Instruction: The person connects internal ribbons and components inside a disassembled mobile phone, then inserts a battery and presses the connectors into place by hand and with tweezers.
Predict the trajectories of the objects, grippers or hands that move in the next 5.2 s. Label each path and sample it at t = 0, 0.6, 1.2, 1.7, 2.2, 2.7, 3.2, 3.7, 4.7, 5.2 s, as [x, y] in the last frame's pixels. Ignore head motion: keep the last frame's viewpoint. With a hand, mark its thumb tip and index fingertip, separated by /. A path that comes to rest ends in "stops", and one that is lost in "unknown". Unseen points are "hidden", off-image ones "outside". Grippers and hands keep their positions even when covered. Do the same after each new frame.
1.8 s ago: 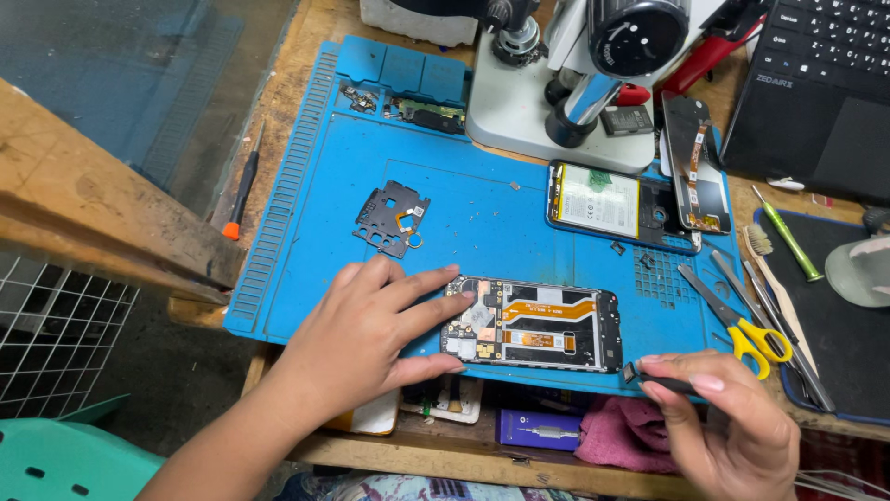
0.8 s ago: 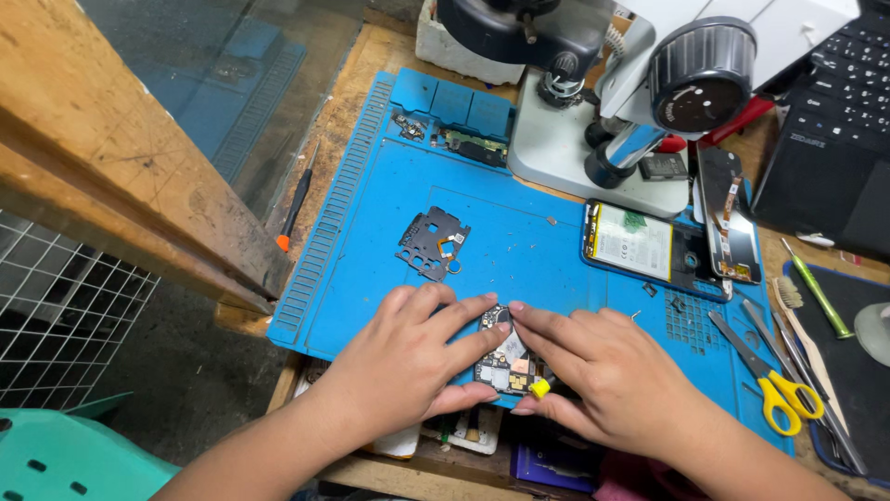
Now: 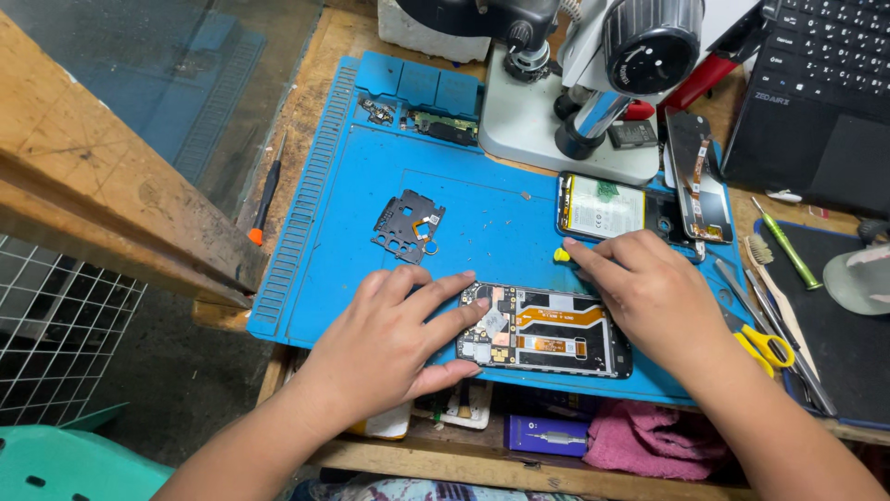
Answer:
opened phone chassis with orange ribbon cables: [544, 330] [547, 330] [544, 329] [541, 328] [521, 325] [518, 324] [554, 319] [565, 324] [557, 326] [556, 331]
black screwdriver with yellow cap: [573, 260] [589, 271] [589, 271] [589, 271] [589, 271] [589, 271] [589, 271] [589, 271] [571, 273] [651, 305]
white phone battery with green tab: [604, 209] [604, 209] [608, 210] [641, 199] [576, 329] [572, 327] [639, 303] [636, 244] [613, 236] [613, 236]
left hand: [471, 371]/[480, 302] [474, 370]/[483, 303] [471, 373]/[482, 300] [471, 372]/[480, 300] [472, 370]/[480, 301] [470, 370]/[477, 300] [477, 361]/[485, 289] [490, 363]/[493, 269] [489, 368]/[492, 278] [488, 369]/[492, 278]
right hand: [596, 282]/[568, 245] [670, 238]/[658, 206] [620, 243]/[630, 187] [671, 197]/[675, 169] [602, 322]/[595, 292] [593, 358]/[591, 289] [670, 334]/[680, 275] [661, 268]/[667, 220] [598, 304]/[582, 271] [644, 316]/[655, 285]

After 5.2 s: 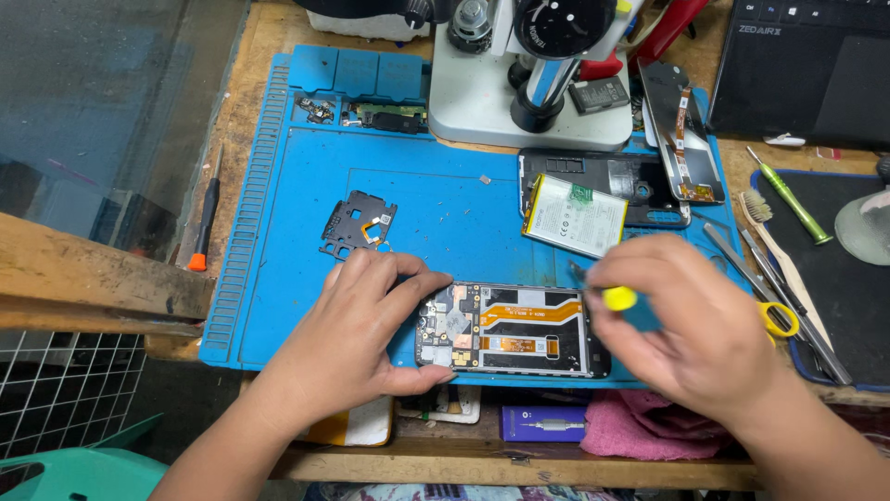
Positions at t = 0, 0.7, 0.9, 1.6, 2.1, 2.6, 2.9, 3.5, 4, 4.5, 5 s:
black screwdriver with yellow cap: [612, 294] [620, 274] stops
curved metal tweezers: [737, 262] [737, 262] [737, 262] [737, 262] [732, 247] [822, 236] [779, 285] [638, 268] [592, 275] [598, 276] [596, 283]
left hand: [444, 376]/[438, 280] [441, 375]/[435, 276] [443, 374]/[435, 274] [441, 374]/[437, 274] [441, 375]/[436, 276] [440, 378]/[435, 279] [443, 376]/[437, 279] [456, 375]/[455, 269] [478, 373]/[483, 275] stops
right hand: [601, 307]/[605, 274] [738, 255]/[740, 245] [777, 254]/[780, 236] [771, 279]/[778, 261] [732, 269]/[734, 238] [838, 260]/[836, 252] [861, 306]/[839, 307] [636, 280]/[666, 240] [584, 283]/[597, 261] [583, 285]/[603, 265] [582, 292]/[602, 272]

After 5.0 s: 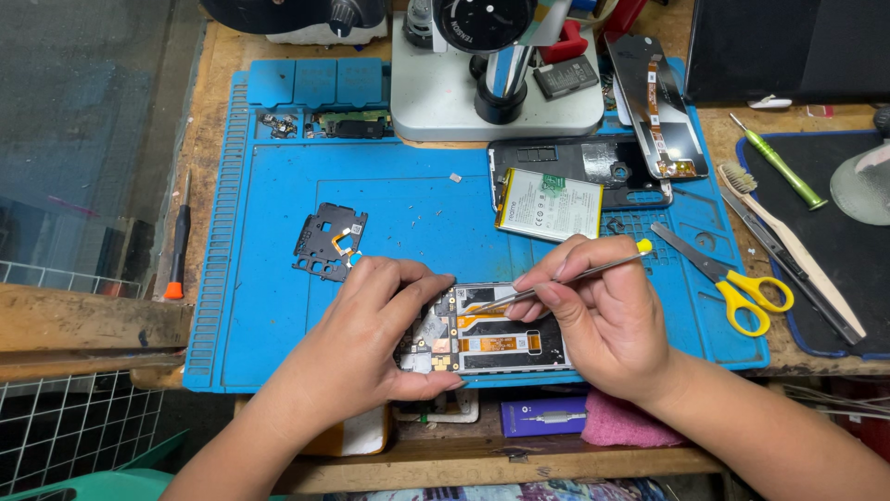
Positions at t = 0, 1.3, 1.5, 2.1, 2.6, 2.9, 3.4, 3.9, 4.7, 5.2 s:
curved metal tweezers: [556, 283] [559, 268] [572, 284] [532, 280] [518, 288] [516, 290] [520, 286] [550, 279] [508, 282] [501, 280]
right hand: [548, 291]/[566, 269] [553, 282]/[563, 260] [585, 303]/[578, 291] [586, 311]/[538, 281] [567, 313]/[521, 278] [565, 313]/[520, 278] [572, 305]/[532, 273] [575, 293]/[533, 277] [537, 277]/[515, 270] [530, 275]/[511, 273]

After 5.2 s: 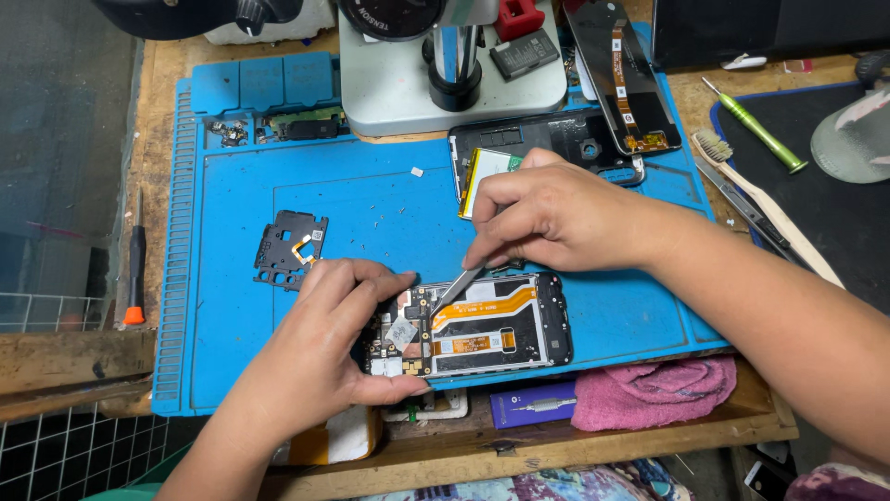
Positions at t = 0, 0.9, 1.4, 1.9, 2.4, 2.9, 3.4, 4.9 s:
opened phone chassis with orange ribbon cables: [469, 324] [436, 340] [430, 349] [436, 350] [422, 352] [420, 344] [409, 347] [402, 341]
curved metal tweezers: [466, 280] [508, 270] [497, 238] [481, 232] [510, 230] stops
left hand: [422, 391]/[406, 278] [391, 411]/[377, 296] [384, 407]/[375, 319] [391, 399]/[380, 319] [393, 400]/[376, 314] [395, 398]/[376, 312] [396, 400]/[374, 311] [382, 379]/[377, 335]
right hand: [494, 273]/[474, 272] [520, 280]/[495, 261] [526, 287]/[482, 242] [513, 288]/[457, 247] [446, 326]/[398, 299] [467, 345]/[414, 319] [466, 360]/[405, 334] [446, 350]/[418, 338]

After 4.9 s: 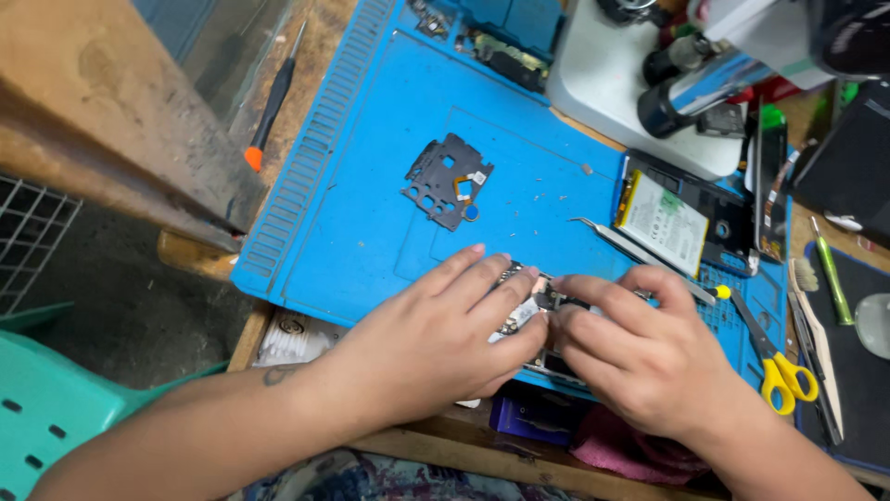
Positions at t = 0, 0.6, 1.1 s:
opened phone chassis with orange ribbon cables: [545, 328] [562, 331] [561, 337]
left hand: [514, 357]/[535, 314] [515, 376]/[554, 318] [516, 384]/[543, 319]
right hand: [576, 353]/[561, 332] [590, 371]/[570, 322] [593, 369]/[569, 326]

